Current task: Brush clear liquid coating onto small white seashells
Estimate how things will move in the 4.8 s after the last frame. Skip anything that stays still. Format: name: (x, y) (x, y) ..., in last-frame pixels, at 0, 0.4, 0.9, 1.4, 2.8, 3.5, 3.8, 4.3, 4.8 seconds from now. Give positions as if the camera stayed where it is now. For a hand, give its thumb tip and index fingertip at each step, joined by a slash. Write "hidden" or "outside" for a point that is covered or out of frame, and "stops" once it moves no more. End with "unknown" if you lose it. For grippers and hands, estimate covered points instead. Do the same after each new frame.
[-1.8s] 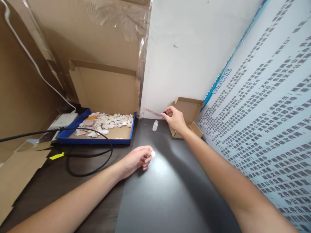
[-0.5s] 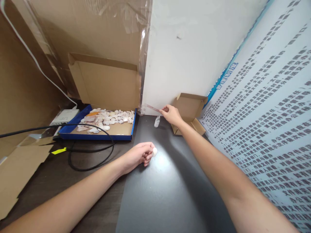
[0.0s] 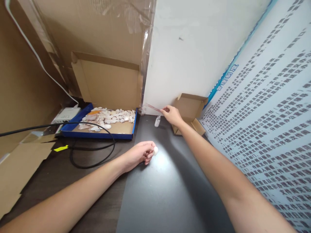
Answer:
thin applicator brush with black cap: (163, 111) (165, 111) (175, 135) (171, 144) (170, 149) (170, 147) (170, 148) (171, 149) (170, 151)
left hand: (155, 151)/(153, 151) (156, 151)/(153, 152) (159, 148)/(156, 151) (162, 150)/(158, 155) (160, 152)/(157, 155) stops
right hand: (161, 110)/(162, 112) (165, 107)/(166, 109) (178, 128)/(177, 131) (175, 140)/(175, 140) (174, 146)/(175, 146) (174, 145)/(176, 146) (173, 146)/(175, 146) (175, 145)/(177, 147) (172, 148)/(176, 149)

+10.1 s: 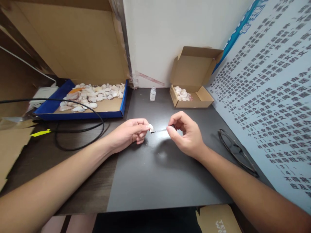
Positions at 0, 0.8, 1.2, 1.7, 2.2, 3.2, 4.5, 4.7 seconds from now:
right hand: (166, 128)/(171, 128) (167, 127)/(171, 128) (168, 120)/(173, 126) (168, 120)/(172, 126) (169, 119)/(172, 125) (169, 119)/(170, 124) (169, 117)/(171, 123) (166, 121)/(171, 124)

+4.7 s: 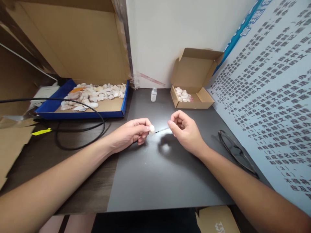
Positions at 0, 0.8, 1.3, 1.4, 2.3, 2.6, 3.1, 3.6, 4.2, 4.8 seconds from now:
thin applicator brush with black cap: (166, 129) (166, 127) (164, 130) (164, 130) (166, 126) (166, 120) (165, 120) (164, 122) (166, 122) (168, 125)
right hand: (167, 121)/(172, 125) (168, 119)/(171, 124) (165, 123)/(169, 126) (164, 124)/(169, 127) (169, 120)/(171, 122) (172, 115)/(171, 119) (169, 115)/(165, 119) (168, 119)/(167, 121) (172, 119)/(171, 120) (171, 121)/(172, 123)

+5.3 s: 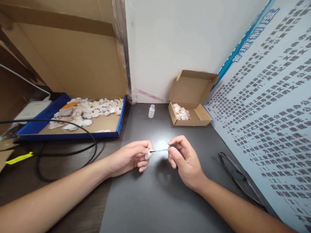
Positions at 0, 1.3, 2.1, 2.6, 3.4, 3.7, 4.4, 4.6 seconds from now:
thin applicator brush with black cap: (164, 150) (164, 153) (165, 155) (163, 152) (163, 155) (163, 155) (163, 156) (162, 158)
right hand: (169, 148)/(170, 148) (170, 150)/(171, 151) (170, 149)/(173, 151) (170, 150)/(170, 151) (168, 152)/(170, 151) (168, 151)/(172, 152) (169, 149)/(171, 152) (165, 152)/(169, 154)

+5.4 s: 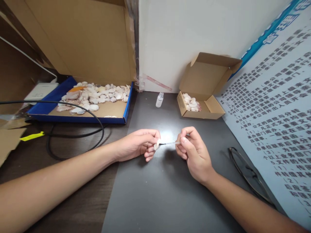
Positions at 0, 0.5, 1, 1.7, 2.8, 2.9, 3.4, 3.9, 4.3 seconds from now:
thin applicator brush with black cap: (173, 143) (171, 144) (173, 142) (173, 143) (174, 155) (175, 155) (175, 145) (171, 146) (171, 147)
right hand: (180, 136)/(182, 140) (177, 135)/(179, 141) (180, 135)/(180, 140) (179, 141)/(181, 142) (171, 156)/(177, 158) (172, 156)/(179, 156) (180, 145)/(183, 144) (173, 144)/(177, 144) (174, 144)/(178, 145)

